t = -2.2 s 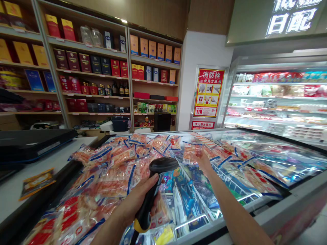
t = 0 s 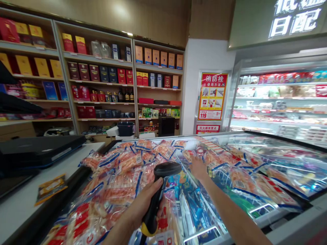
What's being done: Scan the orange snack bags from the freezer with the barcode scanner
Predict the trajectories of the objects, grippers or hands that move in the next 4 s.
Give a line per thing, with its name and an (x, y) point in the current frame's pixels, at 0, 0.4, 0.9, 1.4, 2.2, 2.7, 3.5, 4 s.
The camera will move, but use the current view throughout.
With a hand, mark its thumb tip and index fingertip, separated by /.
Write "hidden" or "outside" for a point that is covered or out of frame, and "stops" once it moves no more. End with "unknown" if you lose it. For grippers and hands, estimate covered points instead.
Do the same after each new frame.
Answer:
black and yellow barcode scanner: (159, 191) (161, 192) (160, 190) (157, 189) (159, 180) (157, 188) (160, 192) (155, 189)
orange snack bag with blue edges: (195, 156) (194, 158) (203, 157) (211, 156) (217, 158) stops
orange snack bag with blue edges: (179, 144) (179, 144) (179, 144) (179, 144) (178, 142) (186, 149) (187, 159) (197, 166)
left hand: (161, 178)/(168, 186) (164, 179)/(165, 200) (163, 178)/(168, 190) (159, 176)/(165, 187) (159, 174)/(162, 179) (159, 177)/(162, 189) (163, 179)/(166, 191) (159, 176)/(166, 185)
right hand: (191, 164)/(191, 156) (203, 157)/(199, 156) unknown

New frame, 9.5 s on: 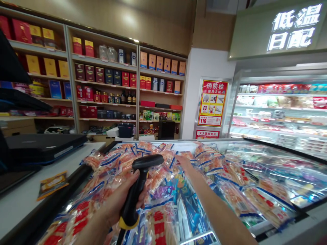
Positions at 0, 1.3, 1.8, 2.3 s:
black and yellow barcode scanner: (138, 185) (151, 191) (147, 186) (143, 186)
orange snack bag with blue edges: (171, 161) (205, 149) (204, 151) (202, 151)
left hand: (140, 173)/(150, 184) (156, 180)/(156, 194) (151, 177)/(152, 193) (147, 175)/(153, 184)
right hand: (174, 155)/(174, 159) (213, 156)/(216, 155) (213, 159)/(211, 155) (170, 201)/(170, 202)

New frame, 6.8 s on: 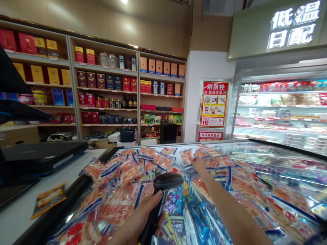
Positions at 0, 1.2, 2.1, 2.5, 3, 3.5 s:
black and yellow barcode scanner: (160, 201) (166, 228) (144, 227) (145, 229) (151, 231) (159, 218)
orange snack bag with blue edges: (187, 157) (221, 184) hidden hidden hidden hidden
left hand: (161, 189)/(169, 201) (170, 208)/(175, 218) (148, 206)/(153, 223) (150, 210)/(155, 225) (155, 211)/(162, 224) (164, 200)/(170, 211)
right hand: (194, 162)/(194, 162) (200, 185)/(198, 178) unknown

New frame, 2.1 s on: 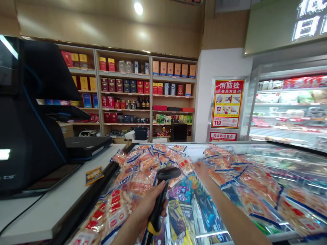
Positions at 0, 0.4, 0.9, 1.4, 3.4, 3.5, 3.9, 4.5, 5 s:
black and yellow barcode scanner: (161, 195) (163, 195) (167, 196) (173, 189) (159, 199) (159, 198) (166, 197) (168, 193) (166, 189)
orange snack bag with blue edges: hidden hidden hidden hidden (194, 168) (194, 168) (199, 171) (200, 171) (233, 152)
left hand: (164, 181)/(168, 194) (165, 183)/(169, 195) (169, 184)/(174, 195) (176, 177)/(180, 186) (161, 186)/(166, 198) (162, 186)/(167, 198) (169, 184)/(176, 191) (170, 181)/(176, 188) (170, 179)/(173, 189)

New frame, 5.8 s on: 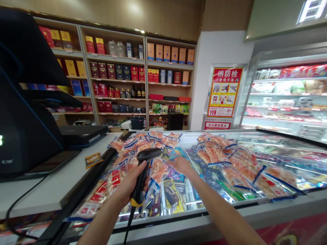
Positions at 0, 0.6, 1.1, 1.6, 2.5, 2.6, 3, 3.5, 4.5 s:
black and yellow barcode scanner: (143, 172) (147, 176) (157, 176) (156, 177) (143, 173) (141, 175) (142, 176) (156, 172) (150, 176)
orange snack bag with blue edges: (159, 170) (179, 152) (193, 154) (216, 156) stops
orange snack bag with blue edges: hidden hidden hidden hidden (152, 170) (153, 167) (174, 155) (182, 157) (195, 153)
left hand: (146, 162)/(149, 172) (149, 165)/(153, 176) (161, 165)/(165, 173) (159, 166)/(161, 175) (145, 161)/(148, 172) (143, 162)/(147, 173) (144, 164)/(151, 170) (158, 161)/(165, 168) (152, 165)/(159, 172)
right hand: (170, 161)/(175, 164) (190, 147)/(193, 148) (201, 147)/(203, 147) (186, 164)/(187, 158) (151, 163)/(152, 165) (156, 161)/(156, 164) (186, 154)/(186, 154) (192, 156)/(192, 156) (195, 152)/(194, 147)

